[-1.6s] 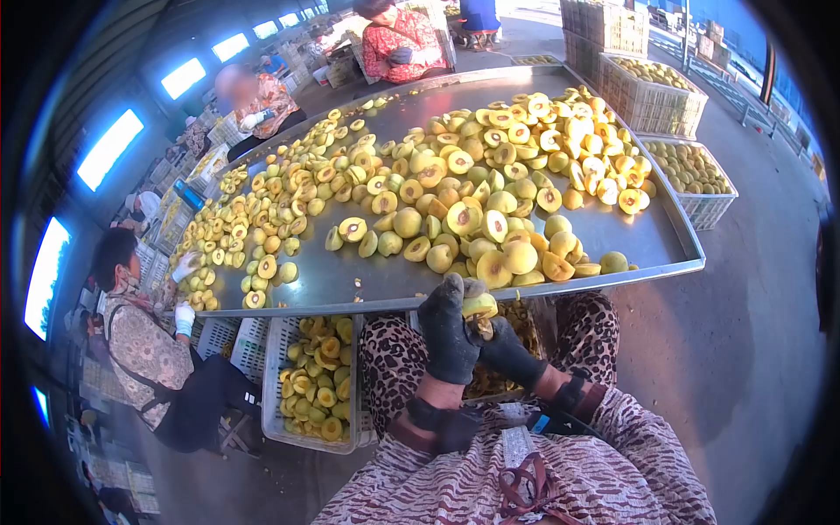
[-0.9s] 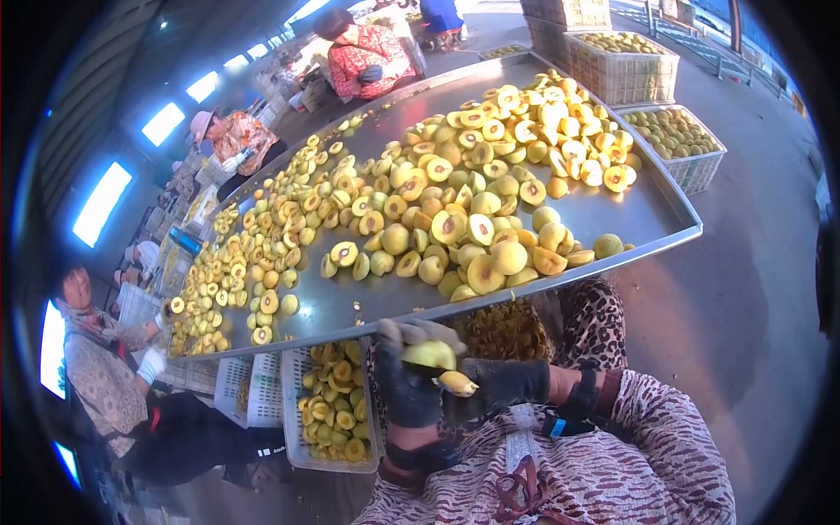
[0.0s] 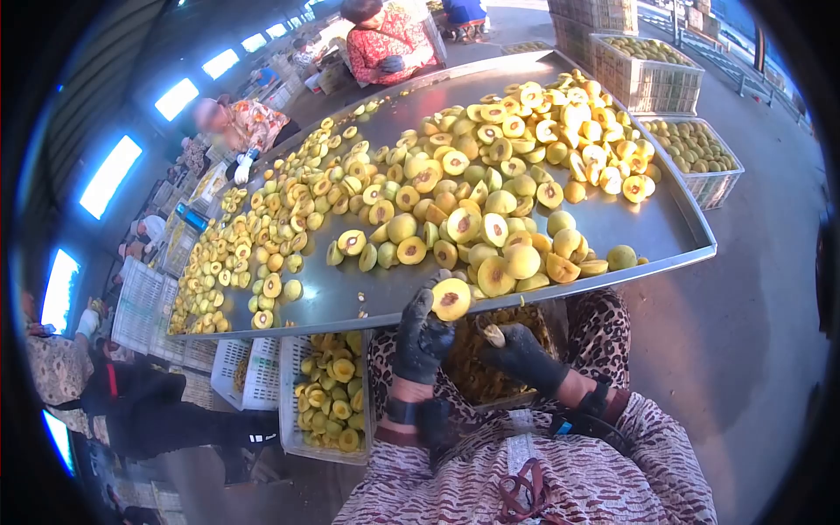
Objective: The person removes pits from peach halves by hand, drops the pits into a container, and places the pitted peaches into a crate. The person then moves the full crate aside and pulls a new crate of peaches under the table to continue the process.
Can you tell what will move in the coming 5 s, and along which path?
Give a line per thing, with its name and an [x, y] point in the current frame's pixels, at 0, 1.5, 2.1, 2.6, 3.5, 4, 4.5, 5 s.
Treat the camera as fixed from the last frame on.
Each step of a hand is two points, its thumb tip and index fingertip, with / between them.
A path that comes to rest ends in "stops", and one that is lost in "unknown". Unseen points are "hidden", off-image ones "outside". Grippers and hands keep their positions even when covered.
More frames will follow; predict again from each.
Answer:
small metal pitting knife: [493, 336] [515, 368] [482, 367] [531, 345] [490, 323] [479, 356] [517, 337] [580, 342]
yellow peach half: [450, 299] [495, 361] [318, 362] hidden hidden hidden hidden hidden
yellow peach half: [496, 276] [496, 276] [496, 276] [511, 265] [470, 316] [472, 334] hidden hidden
left hand: [428, 293]/[445, 281] [500, 344]/[498, 344] [292, 354]/[305, 349] [518, 275]/[501, 257] [434, 304]/[459, 287] [435, 308]/[469, 314] [443, 362]/[448, 356] [519, 390]/[516, 388]
right hand: [484, 357]/[488, 352] [503, 406]/[483, 388] [481, 387]/[482, 378] [520, 359]/[528, 358] [481, 341]/[479, 336] [464, 372]/[457, 364] [522, 346]/[528, 339] [570, 349]/[572, 341]

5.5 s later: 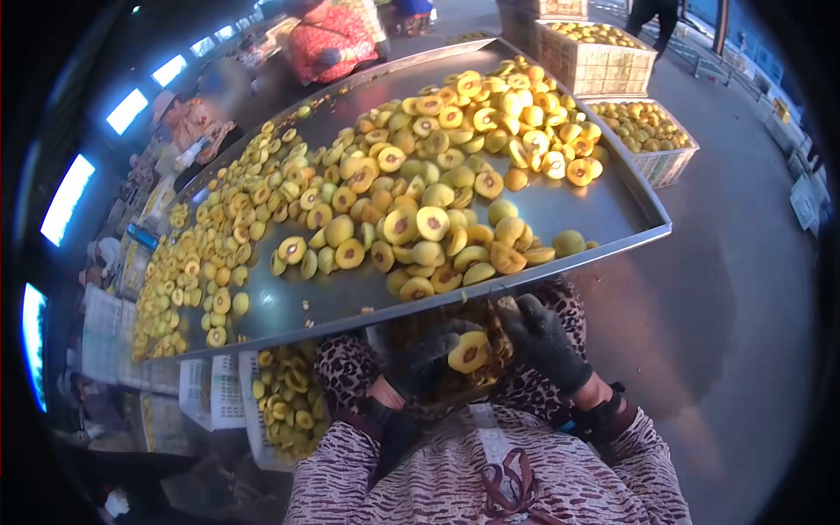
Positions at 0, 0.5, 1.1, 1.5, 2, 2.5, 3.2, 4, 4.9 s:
small metal pitting knife: [505, 306] [429, 338] [428, 336] [428, 347] [412, 384] [459, 368] [419, 287] [426, 313] [425, 317]
yellow peach half: [469, 352] [409, 328] [413, 319] [415, 329] [291, 380] hidden hidden hidden hidden
yellow peach half: hidden hidden hidden hidden hidden [309, 219] [404, 313] [399, 312] [394, 306]
left hand: [452, 336]/[473, 329] [377, 325]/[399, 304] [364, 299]/[396, 300] [370, 311]/[408, 318] [256, 361]/[275, 360] [322, 226]/[309, 215] [402, 336]/[380, 283] [386, 315]/[390, 286] [357, 288]/[375, 284]
right hand: [503, 325]/[511, 317] [434, 357]/[442, 356] [429, 353]/[432, 342] [432, 357]/[430, 364] [430, 403]/[423, 394] [458, 384]/[469, 373] [424, 315]/[416, 321] [428, 334]/[430, 329] [425, 330]/[414, 324]

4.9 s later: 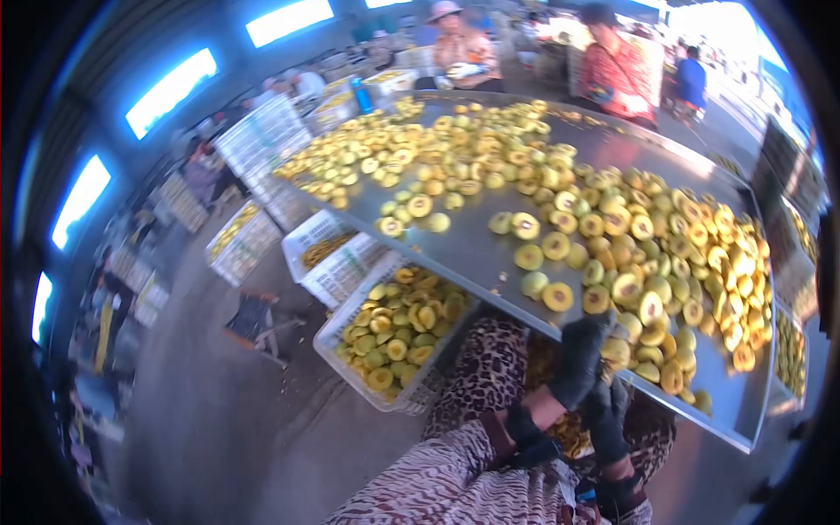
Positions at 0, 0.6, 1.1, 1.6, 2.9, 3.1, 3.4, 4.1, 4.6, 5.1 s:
small metal pitting knife: [605, 373] [598, 371] hidden hidden [604, 393] [599, 378] [616, 366] [634, 364] [636, 362] [589, 377]
yellow peach half: [614, 352] [606, 355] [625, 395] [456, 327] hidden hidden hidden hidden hidden hidden
yellow peach half: [524, 226] [524, 226] [524, 226] [524, 226] [577, 275] [598, 313] [614, 348] [618, 361] [602, 347] [586, 351]
left hand: [606, 317]/[613, 324] [602, 316]/[619, 333] [632, 351]/[628, 379] [457, 286]/[465, 290] [572, 279]/[575, 275] [563, 296]/[588, 296] [580, 341]/[605, 322] [596, 363]/[613, 349] [586, 360]/[600, 328] [562, 339]/[579, 328]
right hand: [597, 382]/[591, 370] [596, 376]/[581, 382] [582, 403]/[574, 386] [572, 430]/[578, 426] [591, 410]/[595, 404] [591, 391]/[593, 372] [603, 384]/[596, 376] [614, 375]/[622, 367] [619, 360]/[625, 360] [583, 393]/[584, 383]

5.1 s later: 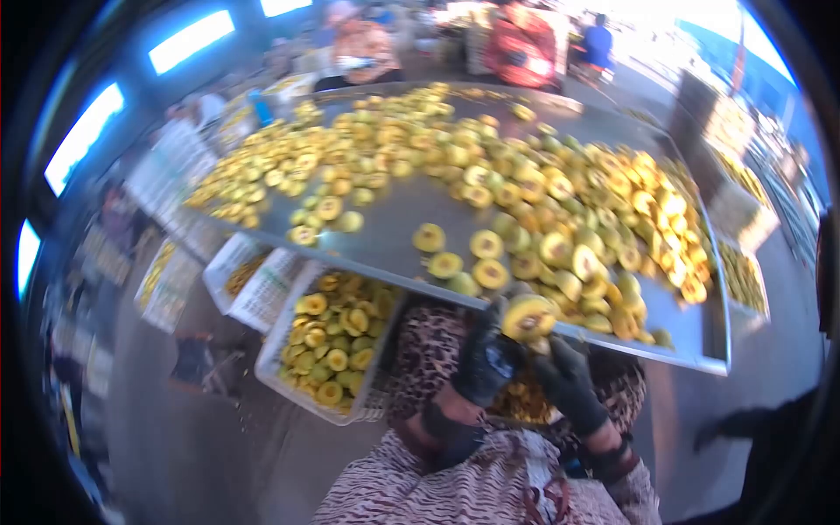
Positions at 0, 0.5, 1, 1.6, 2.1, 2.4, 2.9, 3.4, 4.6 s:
small metal pitting knife: [538, 344] [550, 339] [538, 347] [541, 370] [545, 401] [537, 385] [554, 352] [535, 321] [542, 339]
yellow peach half: [528, 319] [529, 323] [532, 327] [550, 350] [541, 365] hidden hidden hidden hidden
yellow peach half: [428, 238] [428, 238] [428, 238] [428, 238] [428, 238] [428, 238] [452, 244] [499, 317] [564, 325]
left hand: [499, 313]/[514, 298] [504, 316]/[518, 299] [506, 310]/[527, 306] [528, 306]/[551, 329] [514, 307]/[539, 338] [371, 264]/[368, 262] [456, 257]/[455, 234] [481, 305]/[507, 296] [535, 293]/[547, 299]
right hand: [536, 361]/[534, 351] [548, 352]/[537, 351] [535, 360]/[518, 355] [544, 384]/[525, 366] [562, 389]/[536, 393] [530, 393]/[537, 392] [540, 364]/[537, 363] [528, 334]/[520, 329] [535, 353]/[536, 328]

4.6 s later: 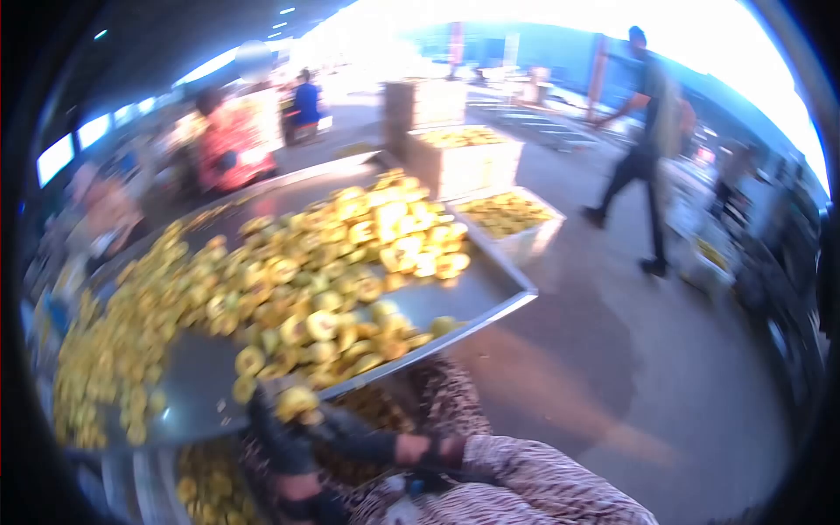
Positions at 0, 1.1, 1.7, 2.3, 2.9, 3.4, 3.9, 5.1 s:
small metal pitting knife: [311, 416] [317, 434] [333, 439] [344, 443] [288, 423] [287, 419] [333, 437] [334, 435]
yellow peach half: [297, 403] [306, 419] [335, 430] hidden hidden hidden hidden hidden
yellow peach half: [244, 388] [244, 388] [244, 388] [244, 388] [240, 401] [268, 412] [228, 454] hidden
yellow peach half: [249, 361] [249, 361] [249, 361] [249, 361] [249, 361] [249, 361] [249, 361] [309, 413]
left hand: [263, 393]/[281, 389] [271, 403]/[296, 405] [291, 397]/[322, 408] [205, 433]/[201, 429] [221, 410]/[229, 388] [232, 405]/[260, 394] [201, 438]/[214, 439] [281, 411]/[299, 397]
right hand: [312, 430]/[303, 410] [323, 438]/[305, 444] [347, 445]/[327, 439] [343, 441]/[355, 451] [291, 433]/[292, 436] [290, 435]/[286, 423] [347, 448]/[349, 443] [340, 453]/[328, 436]

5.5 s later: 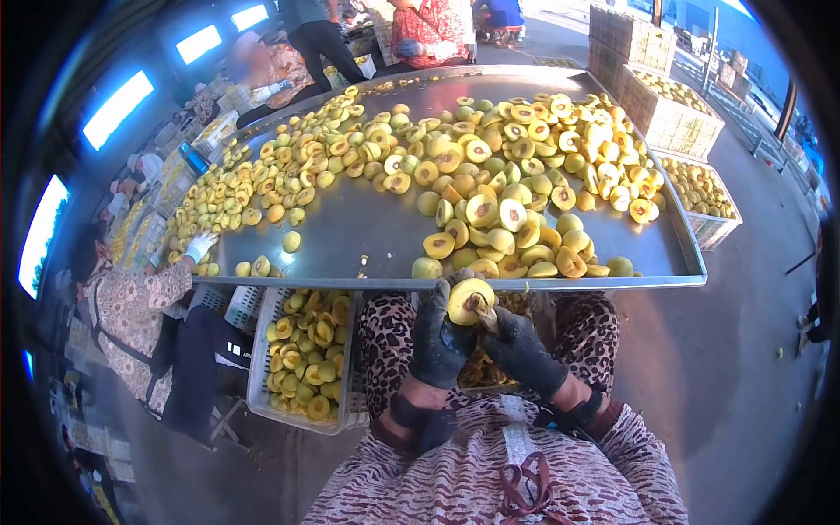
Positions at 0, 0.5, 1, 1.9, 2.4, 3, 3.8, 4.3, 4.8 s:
small metal pitting knife: [486, 314] [484, 324] [425, 406] [468, 297] [473, 286] [477, 302] [488, 308] [483, 323] [480, 332]
yellow peach half: [470, 302] [478, 300] [430, 351] hidden hidden hidden hidden hidden hidden
yellow peach half: [438, 245] [438, 245] [438, 245] [424, 254] [461, 266] [473, 284] [492, 290] [492, 300] [488, 302]
left hand: [442, 289]/[464, 278] [456, 281]/[476, 282] [394, 313]/[426, 330] [426, 255]/[427, 240] [435, 264]/[454, 246] [439, 261]/[467, 267] [453, 264]/[486, 270] [473, 277]/[496, 280] [458, 281]/[485, 292]
right hand: [481, 337]/[478, 321] [465, 336]/[461, 323] [434, 417]/[422, 406] [460, 315]/[463, 311] [461, 301]/[461, 298] [456, 318]/[456, 303] [465, 327]/[461, 317] [466, 340]/[466, 328] [461, 351]/[452, 346]

